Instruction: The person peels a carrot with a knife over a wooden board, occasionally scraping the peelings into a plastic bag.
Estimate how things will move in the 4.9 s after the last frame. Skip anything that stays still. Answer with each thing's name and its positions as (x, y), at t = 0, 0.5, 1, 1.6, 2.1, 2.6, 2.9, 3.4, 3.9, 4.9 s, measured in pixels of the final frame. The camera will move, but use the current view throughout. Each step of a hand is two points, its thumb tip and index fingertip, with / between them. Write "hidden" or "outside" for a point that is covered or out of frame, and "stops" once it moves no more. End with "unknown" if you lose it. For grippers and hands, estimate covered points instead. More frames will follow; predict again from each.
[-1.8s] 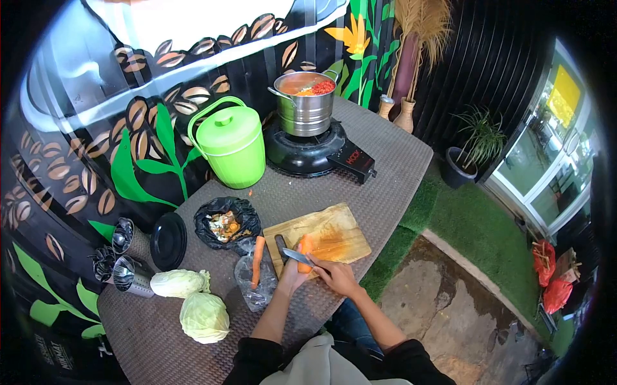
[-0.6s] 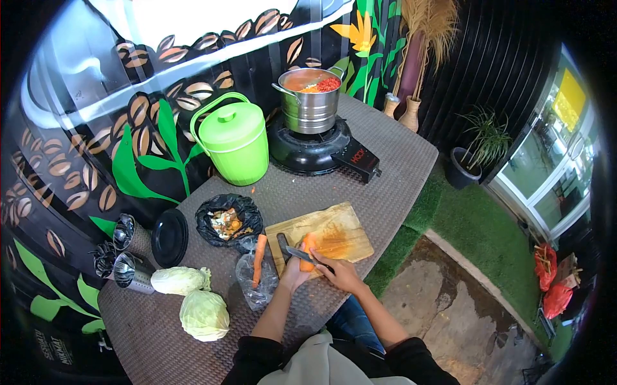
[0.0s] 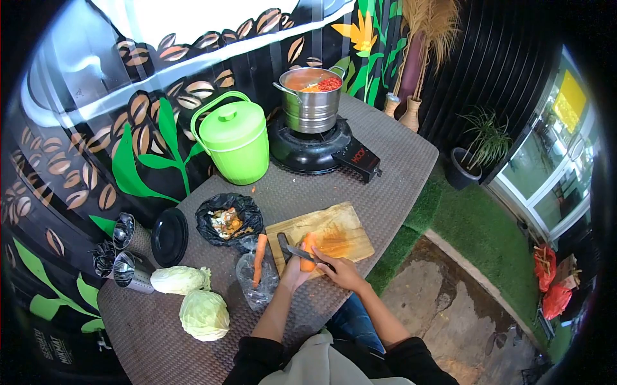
black-handled knife: (308, 257) (310, 257) (307, 251) (308, 250) (307, 251) (308, 248) (307, 245) (309, 245) (311, 245) (313, 240)
right hand: (319, 266)/(315, 248) (320, 268)/(316, 250) (318, 263)/(314, 246) (319, 260)/(315, 245) (317, 260)/(312, 241) (319, 257)/(316, 239) (319, 255)/(314, 238) (320, 256)/(320, 237) (323, 254)/(319, 236) (321, 250)/(319, 236)

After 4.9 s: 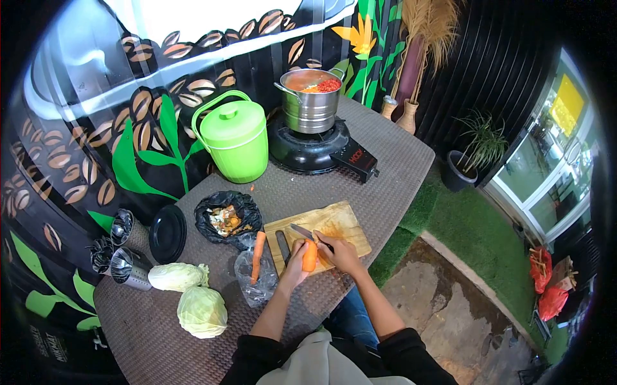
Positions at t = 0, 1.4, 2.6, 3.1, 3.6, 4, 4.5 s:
black-handled knife: (311, 237) (311, 243) (318, 228) (223, 222) (224, 213) (299, 210) (305, 267)
right hand: (319, 247)/(318, 233) (324, 252)/(322, 233) (326, 239)/(326, 232) (235, 226)/(225, 221) (226, 221)/(238, 215) (306, 220)/(307, 206) (318, 275)/(320, 251)

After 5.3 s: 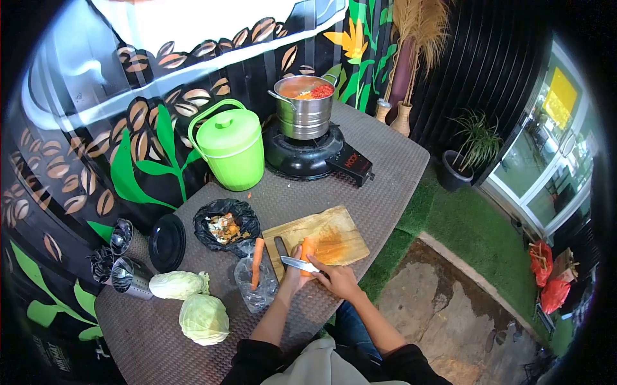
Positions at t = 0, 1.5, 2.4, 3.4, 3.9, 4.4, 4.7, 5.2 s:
black-handled knife: (305, 267) (306, 265) (304, 260) (302, 255) (306, 260) (303, 254) (306, 257) (304, 250)
right hand: (315, 276)/(311, 257) (317, 272)/(312, 254) (314, 269)/(310, 252) (313, 265)/(308, 250) (316, 267)/(312, 250) (315, 264)/(310, 249) (318, 264)/(312, 248) (316, 259)/(311, 245)

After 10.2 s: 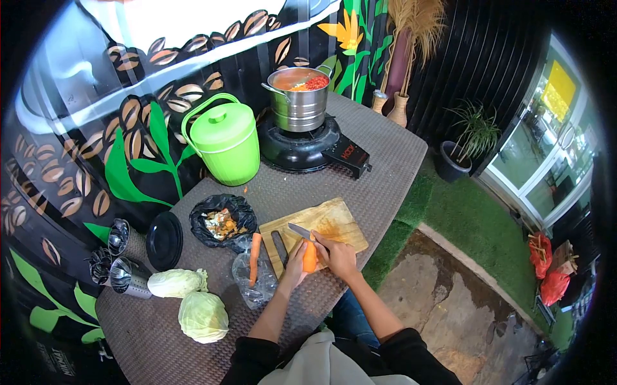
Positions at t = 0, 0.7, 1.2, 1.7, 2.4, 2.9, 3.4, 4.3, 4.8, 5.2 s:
thick orange carrot: (309, 256) (303, 260) (303, 261) (303, 252) (317, 232) (316, 235) (319, 235) (314, 234) (320, 231) (327, 227)
black-handled knife: (308, 235) (221, 220) (219, 220) (230, 209) (343, 232) (323, 252) (321, 253) (323, 251) (323, 254) (328, 252)
left hand: (307, 244)/(313, 240) (291, 244)/(303, 240) (292, 245)/(303, 239) (293, 241)/(305, 241) (309, 224)/(323, 222) (307, 229)/(319, 227) (310, 232)/(320, 230) (305, 229)/(318, 230) (310, 228)/(322, 226) (316, 222)/(330, 221)
right hand: (317, 246)/(316, 234) (236, 225)/(221, 217) (227, 224)/(229, 219) (249, 212)/(239, 190) (357, 241)/(353, 227) (334, 259)/(330, 238) (336, 260)/(329, 239) (337, 259)/(329, 243) (342, 264)/(333, 244) (345, 263)/(336, 240)

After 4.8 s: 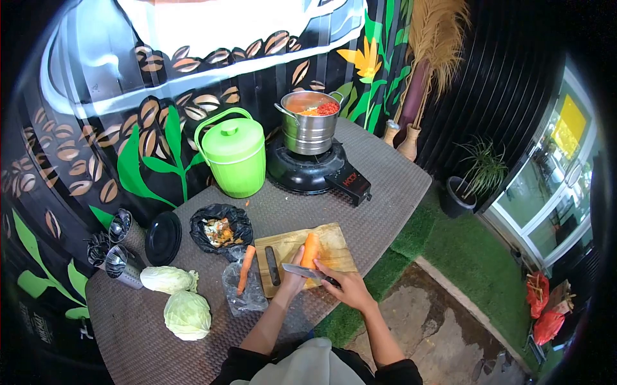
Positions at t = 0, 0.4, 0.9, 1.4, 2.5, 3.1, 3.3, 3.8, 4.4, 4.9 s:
thick orange carrot: (309, 251) (316, 249) (318, 253) (318, 253) (317, 248) (319, 244) (318, 244) (318, 247) (323, 252) (324, 252)
black-handled knife: (308, 273) (312, 272) (315, 266) (317, 272) (315, 262) (316, 263) (316, 262) (319, 263) (323, 257) (324, 262)
left hand: (300, 247)/(313, 247) (306, 243)/(320, 243) (307, 244)/(322, 248) (308, 244)/(321, 245) (306, 239)/(320, 242) (307, 237)/(320, 237) (307, 237)/(319, 237) (307, 239)/(320, 239) (311, 242)/(324, 244) (311, 242)/(325, 243)
right hand: (325, 285)/(319, 265) (327, 284)/(321, 261) (329, 280)/(325, 261) (333, 284)/(329, 262) (330, 275)/(326, 254) (329, 276)/(324, 257) (328, 276)/(325, 257) (331, 275)/(328, 255) (336, 271)/(333, 254) (336, 276)/(334, 254)

